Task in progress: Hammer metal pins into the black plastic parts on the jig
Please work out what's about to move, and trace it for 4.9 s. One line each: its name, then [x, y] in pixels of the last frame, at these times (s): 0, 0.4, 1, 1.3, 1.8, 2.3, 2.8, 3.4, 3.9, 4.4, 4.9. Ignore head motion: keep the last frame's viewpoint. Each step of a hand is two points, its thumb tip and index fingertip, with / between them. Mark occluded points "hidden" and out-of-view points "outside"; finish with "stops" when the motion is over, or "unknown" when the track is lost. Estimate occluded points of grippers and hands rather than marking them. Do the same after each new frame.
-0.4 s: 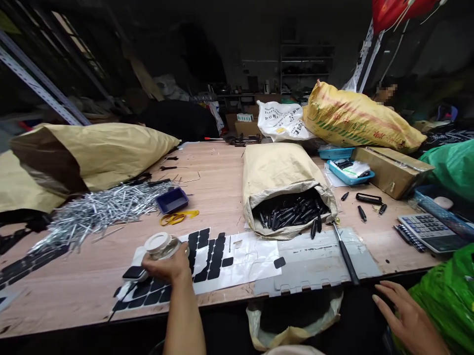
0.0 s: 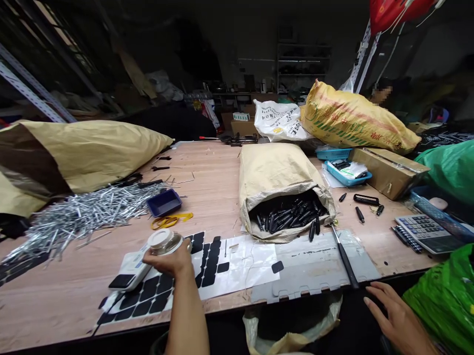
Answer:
glass jar with white lid: [165, 245] [170, 238] [176, 230] stops
small hammer with black grip: [342, 252] [342, 252] [342, 252] [349, 251] [359, 248] [377, 283] [333, 281] [319, 289] [347, 249] [349, 248] [348, 245]
black plastic part: hidden hidden hidden hidden [305, 247] [311, 263] [307, 261] [307, 261] [306, 259] hidden hidden
right hand: [369, 297]/[365, 290] [365, 299]/[361, 293] [365, 275]/[364, 271] [345, 263]/[348, 254] [355, 261]/[355, 250] [366, 301]/[360, 278] [335, 300]/[328, 279] [328, 304]/[320, 284] [341, 258]/[340, 248] stops

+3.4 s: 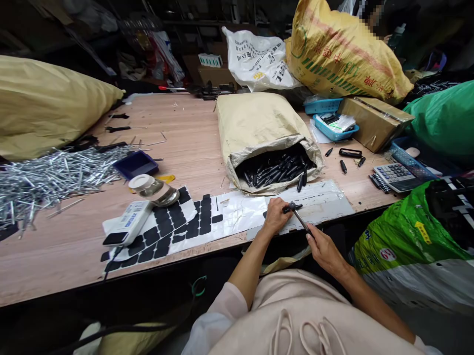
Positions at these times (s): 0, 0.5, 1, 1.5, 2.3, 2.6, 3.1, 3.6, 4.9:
small hammer with black grip: [301, 220] [325, 190] [326, 190] [325, 189] [325, 190] [325, 190] [324, 200] [309, 215] [316, 190]
black plastic part: hidden hidden hidden hidden [289, 202] [292, 208] [292, 205] [290, 206] [296, 220]
left hand: [291, 212]/[292, 208] [290, 210]/[289, 207] [280, 255]/[283, 251] [272, 195]/[271, 193] [287, 205]/[287, 202] [291, 210]/[291, 205] [289, 210]/[290, 205] [290, 209]/[290, 206] [290, 225]/[293, 221]
right hand: [309, 235]/[302, 223] [321, 202]/[322, 195] [321, 202]/[321, 196] [320, 203]/[320, 196] [320, 202]/[319, 196] [320, 202]/[319, 196] [324, 216]/[320, 208] [312, 228]/[308, 218] [315, 198]/[312, 198]

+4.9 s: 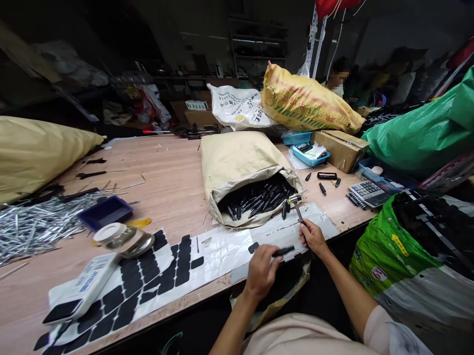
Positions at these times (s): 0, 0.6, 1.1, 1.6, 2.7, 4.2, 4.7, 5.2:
small hammer with black grip: [299, 216] [299, 214] [301, 213] [300, 214] [282, 245] [303, 214] [301, 214] [291, 233]
black plastic part: [284, 211] [284, 211] [284, 211] [284, 211] [284, 211] [285, 210] [274, 230] [271, 230]
left hand: [278, 258]/[281, 252] [286, 290]/[284, 279] [260, 212]/[260, 209] [274, 238]/[273, 233] [272, 237]/[272, 232] [288, 215]/[282, 214] [272, 235]/[271, 232] [271, 234]/[271, 231]
right hand: [300, 224]/[297, 224] [300, 225]/[298, 222] [301, 224]/[298, 222] [301, 225]/[298, 222] [290, 257]/[285, 247] [303, 222]/[299, 220] [301, 223]/[297, 221] [297, 246]/[293, 239]

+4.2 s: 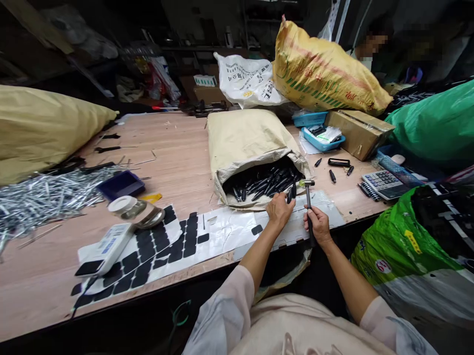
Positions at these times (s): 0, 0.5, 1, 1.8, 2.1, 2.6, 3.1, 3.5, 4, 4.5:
small hammer with black grip: [309, 200] [306, 201] [294, 219] [288, 221] [294, 204] [292, 205] [312, 200] [309, 201] [301, 201] [293, 217]
black plastic part: [290, 195] [277, 214] [275, 214] [273, 215] [275, 215] [287, 252] hidden hidden hidden hidden
black plastic part: [294, 190] [294, 190] [294, 190] [294, 190] [294, 190] [294, 190] [294, 190] [300, 189] [273, 215] [272, 215]
left hand: [292, 200]/[287, 199] [276, 218]/[274, 216] [275, 218]/[274, 214] [275, 218]/[274, 214] [274, 218]/[273, 215] [280, 256]/[282, 249] [285, 254]/[288, 255] [301, 195]/[298, 189] [272, 218]/[273, 213] [273, 217]/[274, 212]
right hand: [308, 209]/[304, 207] [306, 210]/[302, 207] [300, 231]/[296, 224] [292, 232]/[289, 225] [295, 214]/[292, 210] [294, 215]/[291, 212] [310, 209]/[306, 205] [309, 208]/[305, 205] [300, 212]/[299, 209] [296, 231]/[294, 222]

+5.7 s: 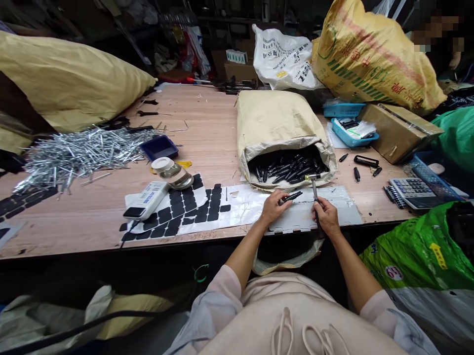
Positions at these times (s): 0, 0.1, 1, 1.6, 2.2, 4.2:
small hammer with black grip: [315, 194] [314, 194] [313, 193] [314, 197] [304, 207] [314, 193]
black plastic part: [290, 197] [293, 207] hidden hidden hidden hidden
left hand: [291, 203]/[291, 198] [291, 213]/[291, 208] [286, 175]/[282, 170] [290, 201]/[290, 197] [290, 201]/[290, 197] [262, 170]/[258, 174]
right hand: [314, 202]/[312, 199] [314, 202]/[312, 199] [313, 202]/[311, 199] [313, 206]/[312, 199] [308, 220]/[305, 210] [313, 200]/[312, 197]

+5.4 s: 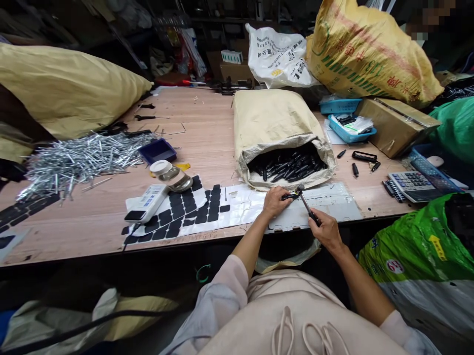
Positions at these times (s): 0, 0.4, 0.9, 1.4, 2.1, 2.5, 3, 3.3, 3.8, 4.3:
small hammer with black grip: [307, 204] [301, 207] [310, 190] [309, 191] [309, 190] [310, 190] [311, 191] [311, 200] [308, 205] [311, 193]
black plastic part: [290, 196] [288, 196] [289, 196] [290, 246] hidden hidden hidden hidden hidden hidden
black plastic part: hidden hidden hidden hidden hidden [262, 175] [295, 195] stops
left hand: [291, 199]/[291, 195] [291, 199]/[291, 195] [290, 198]/[288, 197] [288, 251]/[288, 244] [267, 175]/[264, 171] [265, 177]/[264, 172] [292, 200]/[293, 194] stops
right hand: [310, 218]/[307, 209] [306, 219]/[302, 211] [310, 199]/[308, 193] [310, 200]/[308, 195] [309, 199]/[308, 195] [310, 199]/[308, 194] [310, 200]/[310, 194] [312, 214]/[311, 205] [311, 219]/[308, 211] [312, 206]/[310, 199]

